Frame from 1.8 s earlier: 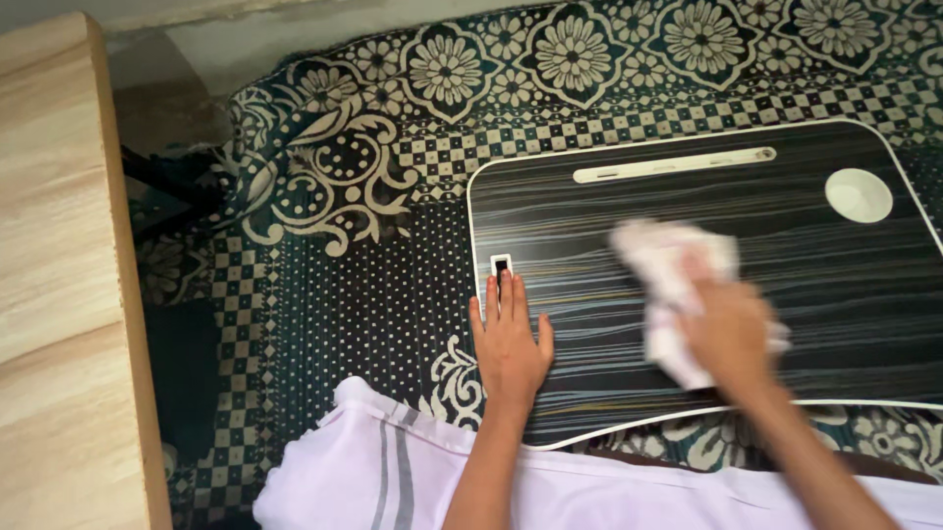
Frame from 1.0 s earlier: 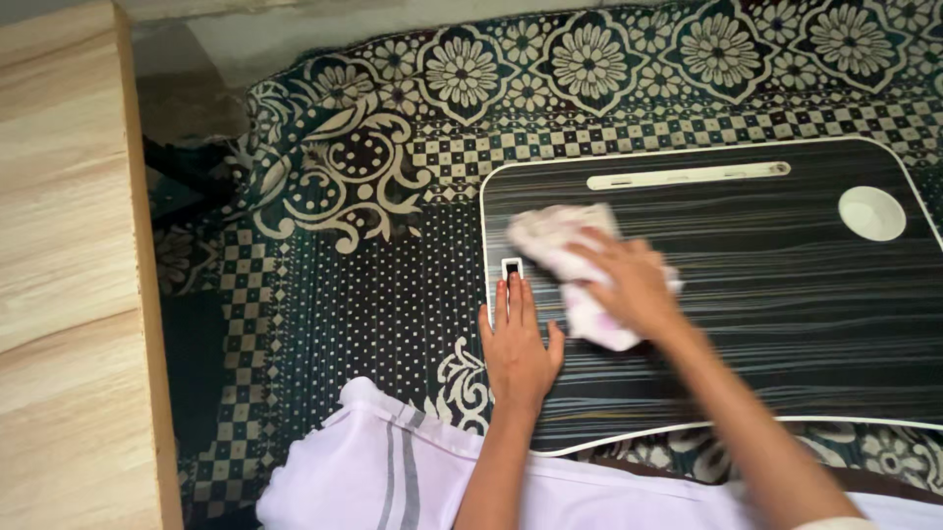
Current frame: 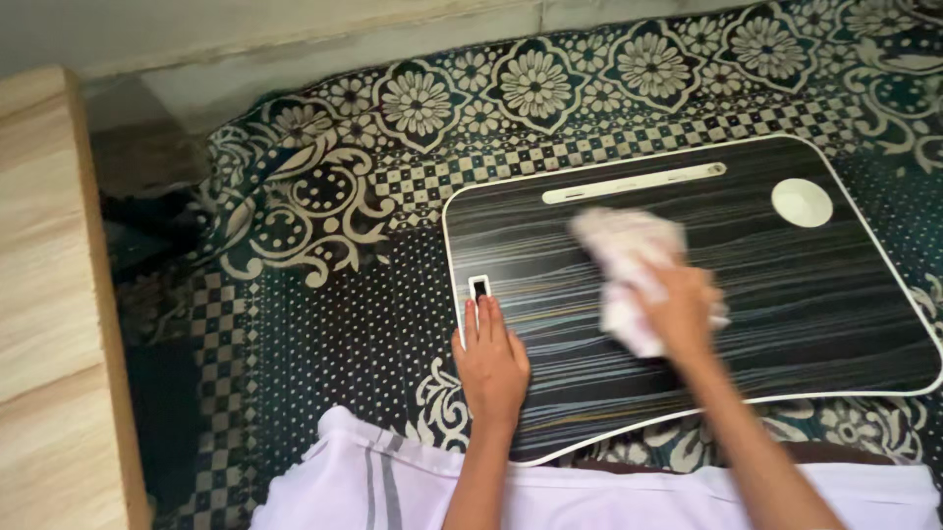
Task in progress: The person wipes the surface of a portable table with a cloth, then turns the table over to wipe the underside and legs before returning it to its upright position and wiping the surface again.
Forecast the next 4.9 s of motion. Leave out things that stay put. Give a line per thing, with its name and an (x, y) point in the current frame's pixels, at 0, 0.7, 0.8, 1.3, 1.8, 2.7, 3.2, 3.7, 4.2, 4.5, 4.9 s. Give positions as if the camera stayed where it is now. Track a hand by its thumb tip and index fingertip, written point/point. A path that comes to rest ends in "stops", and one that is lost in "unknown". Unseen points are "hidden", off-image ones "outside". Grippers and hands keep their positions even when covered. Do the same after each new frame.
white and pink cloth: (638, 274) (539, 323) (544, 326) (783, 263) (581, 288) (551, 225) (624, 200) (605, 203) (557, 202) (464, 248) (738, 226)
left hand: (508, 332)/(488, 300) (515, 339)/(496, 309) (513, 338)/(493, 310) (511, 333)/(489, 297) (507, 324)/(483, 299) (507, 314)/(463, 282) stops
right hand: (628, 291)/(638, 261) (553, 353)/(532, 322) (563, 355)/(539, 324) (751, 258)/(794, 244) (603, 304)/(587, 276) (562, 242)/(559, 220) (602, 212)/(649, 203) (610, 223)/(615, 197) (540, 225)/(558, 198) (485, 269)/(471, 241) (715, 256)/(740, 234)

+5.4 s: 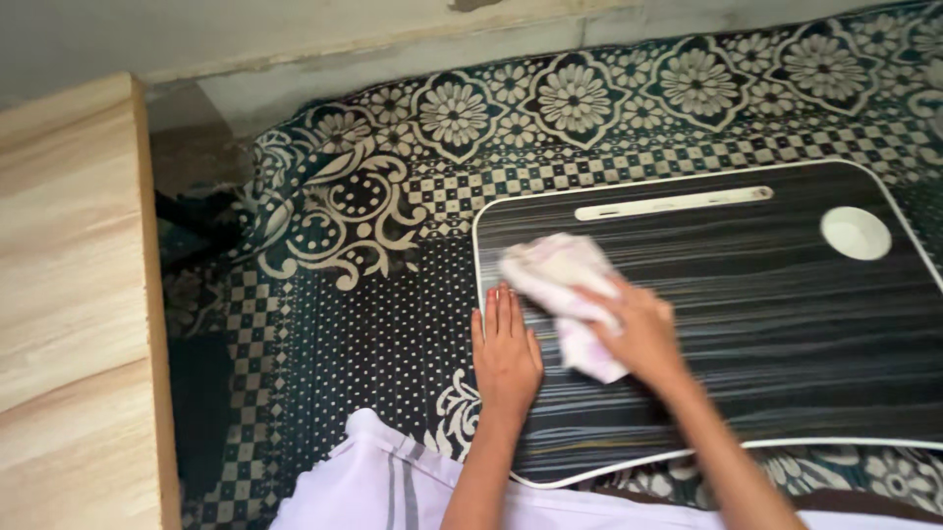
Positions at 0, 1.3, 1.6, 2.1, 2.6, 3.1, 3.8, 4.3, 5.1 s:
white and pink cloth: (569, 297) (842, 410) outside outside (887, 393) (731, 326) (869, 248) (643, 260) (638, 252)
left hand: (531, 331)/(509, 292) (717, 413)/(641, 309) (715, 410)/(638, 306) (698, 408)/(645, 301) (698, 412)/(646, 301) (705, 420)/(645, 306) (699, 417)/(648, 299) (699, 419)/(644, 302) (691, 421)/(636, 314)
right hand: (593, 326)/(580, 290) (844, 445)/(857, 399) (901, 390)/(942, 385) (941, 422)/outside (873, 432)/(887, 386) (757, 349)/(736, 321) (847, 257)/(882, 244) (665, 281)/(644, 262) (638, 289)/(647, 257)

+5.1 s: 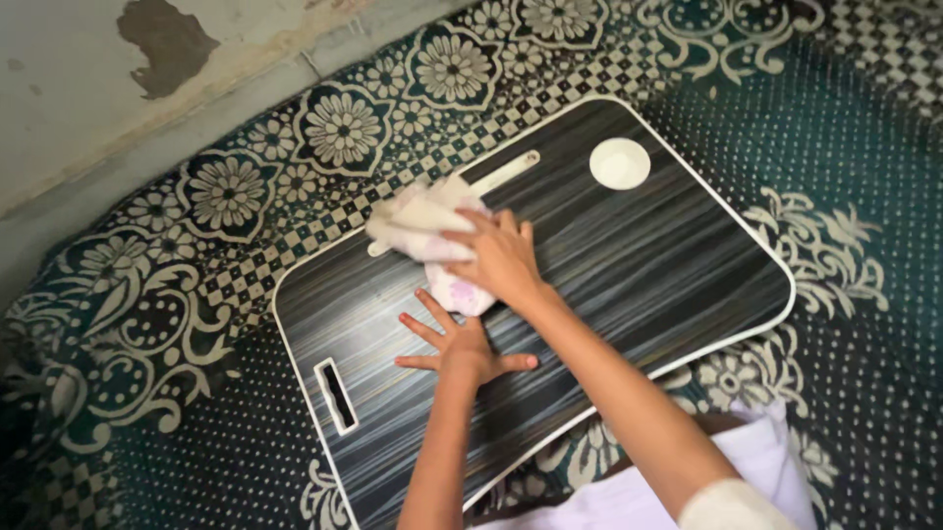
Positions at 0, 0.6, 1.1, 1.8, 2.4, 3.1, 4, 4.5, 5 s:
white and pink cloth: (436, 238) (658, 162) (588, 248) (415, 257) (577, 168) (551, 263) (503, 252) (405, 296) (576, 274)
left hand: (540, 371)/(467, 293) (541, 366)/(468, 278) (506, 385)/(463, 300) (406, 395)/(325, 332) (406, 396)/(321, 326) (408, 390)/(324, 324) (402, 398)/(301, 356) (401, 448)/(313, 365) (402, 431)/(316, 396)
right hand: (453, 272)/(447, 239) (639, 187)/(665, 162) (610, 282)/(595, 248) (422, 291)/(434, 269) (531, 191)/(556, 164) (563, 292)/(560, 249) (498, 284)/(500, 245) (410, 315)/(401, 293) (585, 306)/(583, 267)

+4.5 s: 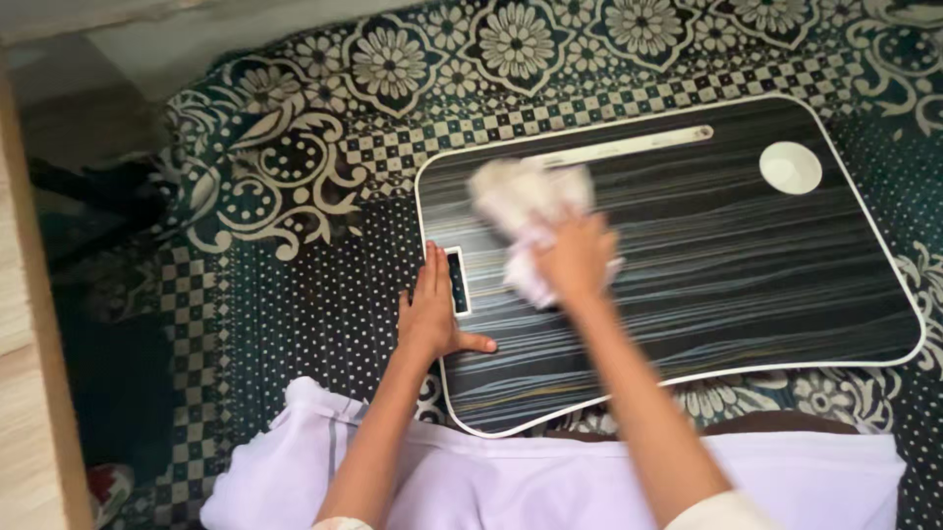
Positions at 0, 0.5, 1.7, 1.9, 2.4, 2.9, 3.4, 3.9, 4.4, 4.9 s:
white and pink cloth: (538, 224) (714, 262) (468, 246) (471, 256) (479, 301) (483, 287) (477, 277) (490, 319) (464, 232) (625, 300)
left hand: (487, 355)/(433, 253) (491, 341)/(426, 281) (501, 427)/(444, 324) (500, 418)/(450, 317) (484, 412)/(446, 318) (503, 412)/(446, 306) (502, 406)/(446, 299) (498, 403)/(448, 312) (501, 398)/(439, 293) (504, 400)/(441, 294)
right hand: (535, 243)/(534, 220) (711, 294)/(723, 258) (464, 264)/(452, 230) (468, 278)/(455, 245) (475, 333)/(461, 293) (485, 316)/(466, 277) (474, 298)/(464, 263) (493, 349)/(472, 308) (459, 255)/(449, 224) (625, 331)/(624, 291)

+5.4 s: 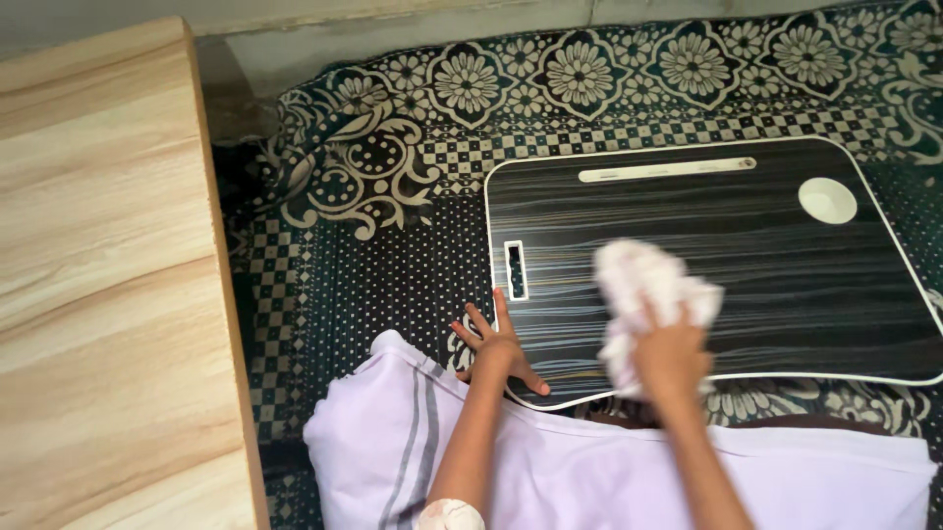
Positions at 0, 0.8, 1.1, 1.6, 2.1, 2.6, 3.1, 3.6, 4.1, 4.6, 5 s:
white and pink cloth: (651, 306) (799, 312) (590, 331) (799, 312) (671, 304) (735, 304) (747, 322) (607, 311) (844, 333) (572, 314) (827, 324)
black striped portable lap table: (695, 266) (695, 266) (700, 273) (708, 261) (711, 258) (693, 259) (701, 257) (701, 257) (701, 257) (712, 252) (694, 243)
left hand: (550, 391)/(495, 289) (545, 393)/(496, 287) (543, 394)/(483, 295) (530, 353)/(486, 286) (528, 340)/(495, 288) (670, 463)/(680, 446) (607, 460)/(599, 424) (547, 448)/(536, 401) (512, 404)/(488, 341) (511, 327)/(480, 295) (557, 332)/(494, 279)
right hand: (635, 337)/(643, 299) (772, 331)/(795, 297) (587, 361)/(582, 320) (778, 335)/(796, 303) (638, 328)/(651, 290) (711, 328)/(720, 297) (723, 345)/(742, 317) (595, 344)/(601, 305) (797, 339)/(823, 315) (566, 345)/(580, 308) (773, 340)/(788, 299)

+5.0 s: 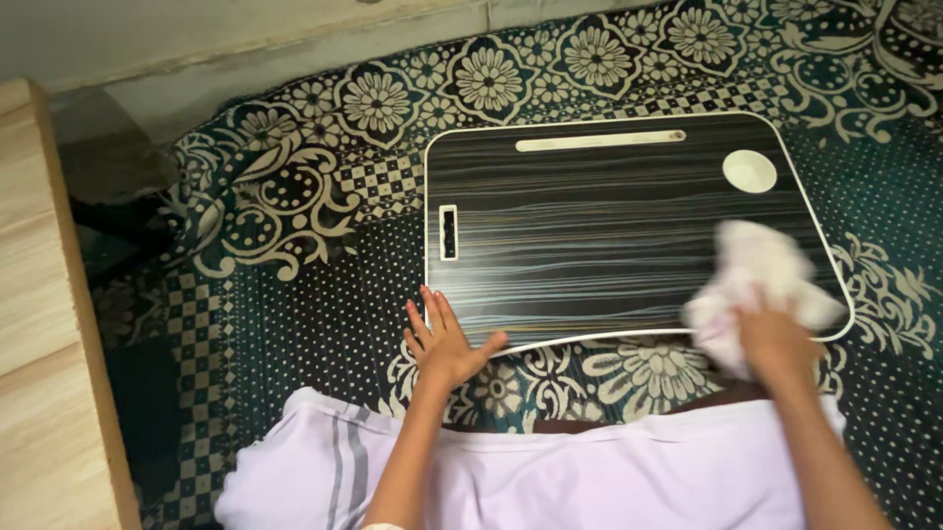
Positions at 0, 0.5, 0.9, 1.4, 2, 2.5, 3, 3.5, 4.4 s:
white and pink cloth: (759, 293) (533, 289) (703, 255) (642, 235) (773, 268) (508, 255) (772, 250) (506, 280) (512, 291)
left hand: (504, 340)/(433, 295) (508, 358)/(427, 289) (518, 354)/(427, 283) (519, 358)/(431, 285) (520, 354)/(436, 273) (524, 352)/(442, 274) (518, 350)/(435, 270) (512, 349)/(439, 272) (508, 342)/(439, 269)
right hand: (713, 316)/(721, 274) (526, 315)/(520, 278) (694, 277)/(696, 256) (588, 278)/(598, 249) (746, 289)/(766, 271) (498, 279)/(505, 249) (740, 264)/(768, 248) (511, 313)/(503, 274) (505, 311)/(519, 283)

